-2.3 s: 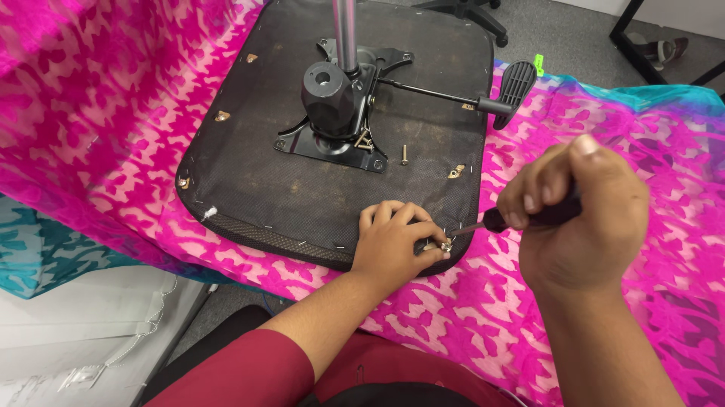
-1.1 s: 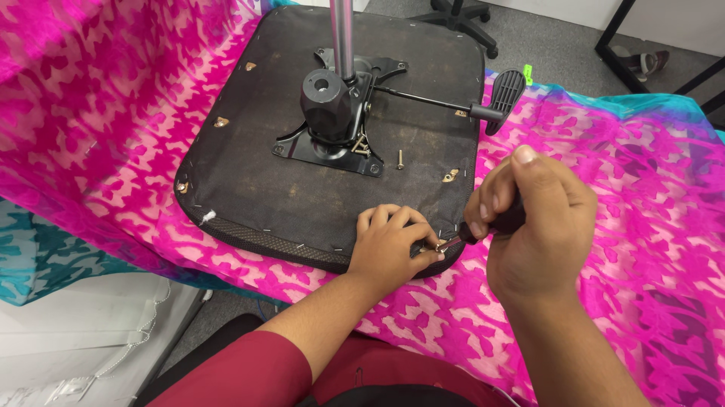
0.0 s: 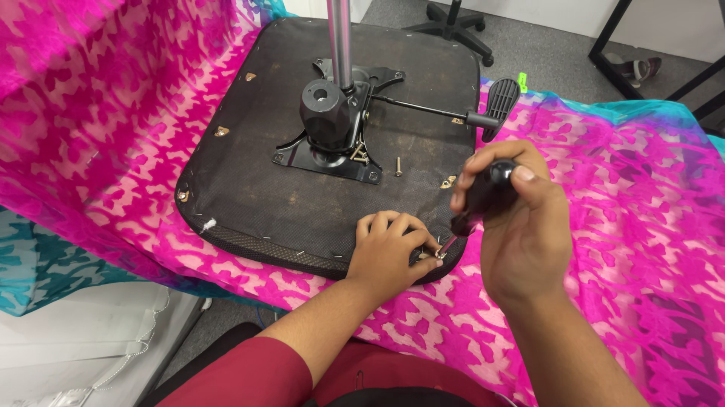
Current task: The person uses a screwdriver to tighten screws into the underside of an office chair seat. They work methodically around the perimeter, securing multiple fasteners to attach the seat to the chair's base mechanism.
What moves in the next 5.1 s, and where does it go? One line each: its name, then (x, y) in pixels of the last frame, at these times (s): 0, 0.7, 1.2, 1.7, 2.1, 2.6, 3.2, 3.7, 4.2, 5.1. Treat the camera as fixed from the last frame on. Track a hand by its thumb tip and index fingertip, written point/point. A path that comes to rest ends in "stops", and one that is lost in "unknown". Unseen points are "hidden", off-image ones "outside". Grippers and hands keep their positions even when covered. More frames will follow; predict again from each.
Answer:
black-handled screwdriver: (476, 208) (484, 215) (484, 213) (488, 213) (489, 214) (487, 210) (486, 219) (481, 212) (486, 224) (481, 218)
right hand: (527, 168)/(482, 165) (479, 176)/(523, 161) (524, 180)/(485, 166) (494, 173)/(523, 167) (501, 174)/(491, 170) (516, 176)/(501, 164) (499, 182)/(495, 166) (502, 182)/(493, 171) (485, 181)/(514, 168) (484, 181)/(511, 174)

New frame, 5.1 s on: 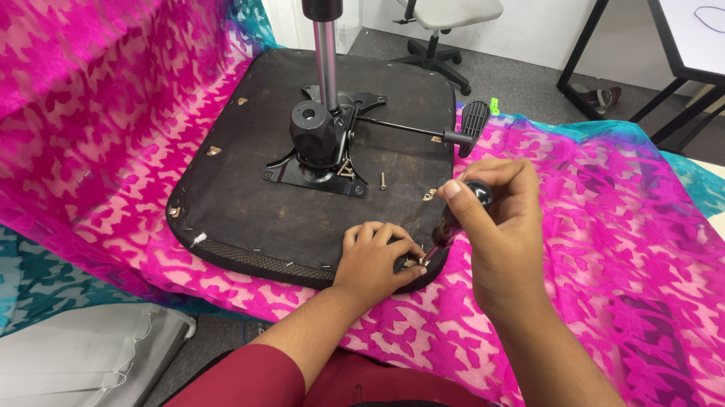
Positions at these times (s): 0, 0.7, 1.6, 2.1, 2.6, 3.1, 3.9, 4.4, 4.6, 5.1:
black-handled screwdriver: (453, 219) (457, 215) (463, 215) (459, 221) (457, 218) (457, 222) (452, 221) (463, 231) (457, 229) (465, 236)
left hand: (423, 274)/(418, 259) (423, 272)/(418, 259) (422, 273)/(417, 259) (423, 274)/(418, 259) (423, 273)/(417, 257) (422, 274)/(417, 258) (424, 287)/(415, 231) stops
right hand: (453, 185)/(477, 179) (486, 182)/(461, 173) (496, 186)/(467, 168) (459, 187)/(481, 178) (494, 186)/(456, 178) (471, 186)/(479, 184) (474, 191)/(460, 182) (477, 197)/(476, 177) (493, 204)/(453, 190) (463, 204)/(498, 191)

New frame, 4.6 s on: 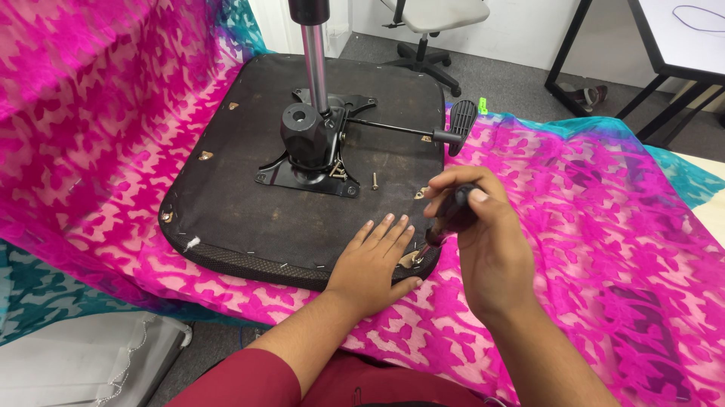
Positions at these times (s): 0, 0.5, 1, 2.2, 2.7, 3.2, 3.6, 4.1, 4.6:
right hand: (481, 195)/(442, 183) (452, 196)/(485, 182) (477, 182)/(445, 165) (460, 185)/(448, 162) (458, 181)/(455, 176) (460, 182)/(458, 170) (453, 183)/(465, 173) (464, 189)/(461, 173) (458, 184)/(445, 171)

